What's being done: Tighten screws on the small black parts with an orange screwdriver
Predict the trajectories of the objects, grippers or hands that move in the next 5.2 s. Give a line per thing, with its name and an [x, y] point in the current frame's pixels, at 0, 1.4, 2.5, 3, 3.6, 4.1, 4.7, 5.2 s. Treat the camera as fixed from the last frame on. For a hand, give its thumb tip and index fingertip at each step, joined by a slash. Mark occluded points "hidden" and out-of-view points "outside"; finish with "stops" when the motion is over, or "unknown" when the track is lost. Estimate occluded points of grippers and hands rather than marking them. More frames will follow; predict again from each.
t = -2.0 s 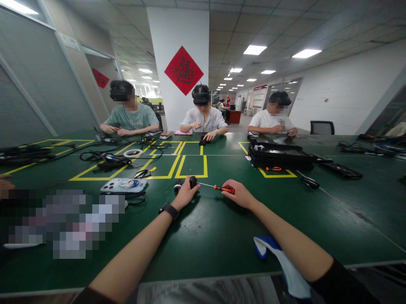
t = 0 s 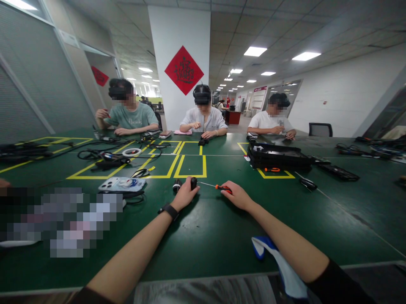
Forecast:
orange and black screwdriver: hidden [217, 191] [225, 189] [225, 189] [225, 189] [225, 189] [210, 195] [202, 203]
small black cylindrical part: [193, 182] [205, 189] [276, 187] [322, 197] stops
left hand: [199, 187]/[196, 182] [210, 195]/[209, 180] [202, 185]/[203, 177] [203, 185]/[205, 185] [203, 184]/[205, 187] [203, 184]/[204, 185] [209, 180]/[210, 177] [211, 181]/[212, 179]

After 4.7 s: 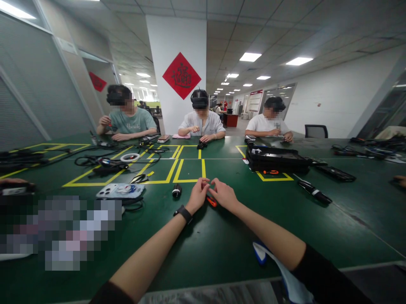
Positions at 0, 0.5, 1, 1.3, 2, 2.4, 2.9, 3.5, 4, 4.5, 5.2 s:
orange and black screwdriver: [210, 200] [203, 208] stops
small black cylindrical part: [322, 197] [322, 197] [322, 197] [322, 197] [322, 197] [322, 197] [322, 197] [327, 198] [322, 196] [295, 181] [182, 187]
small black cylindrical part: [177, 192] [177, 192] [177, 192] [177, 192] [177, 192] [177, 192] [177, 192] [177, 192] [177, 192] [177, 192] [169, 188]
left hand: [209, 184]/[209, 181] [211, 185]/[211, 184] [211, 186]/[213, 189] [210, 185]/[211, 189] [211, 186]/[213, 189] [212, 187]/[213, 189] [212, 187]/[213, 190] [212, 187]/[213, 190] [212, 187]/[213, 190] [212, 185]/[212, 190] [173, 184]/[170, 191]
right hand: [208, 190]/[211, 188] [212, 187]/[211, 187] [212, 189]/[211, 187] [213, 187]/[211, 187] [288, 188]/[287, 186] [330, 200]/[330, 197] [328, 199]/[327, 196] [321, 199]/[323, 193] [313, 192]/[328, 189] [283, 184]/[290, 175] [180, 196]/[178, 181]

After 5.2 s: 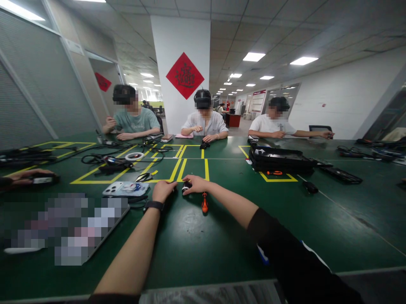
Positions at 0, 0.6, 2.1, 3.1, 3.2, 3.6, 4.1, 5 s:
orange and black screwdriver: [205, 199] [205, 199] [221, 193] stops
small black cylindrical part: [173, 187] hidden [201, 185] [198, 185] stops
right hand: [184, 195]/[182, 181] [183, 189]/[184, 174] [221, 197]/[218, 192] [218, 197]/[218, 195] [218, 196]/[218, 194] [220, 195]/[219, 195] [223, 190]/[220, 196] [222, 195]/[221, 194]

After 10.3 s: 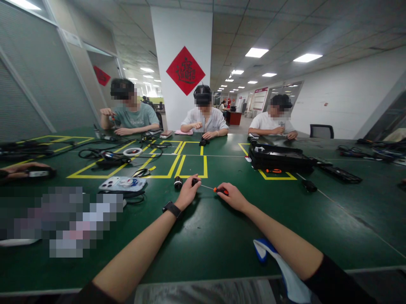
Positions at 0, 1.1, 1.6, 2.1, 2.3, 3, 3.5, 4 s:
right hand: [219, 194]/[218, 191] [219, 192]/[218, 192] [220, 193]/[219, 192] [220, 194]/[219, 190] [220, 190]/[218, 190] [221, 188]/[218, 183] [220, 185]/[217, 184] [219, 185]/[217, 186]

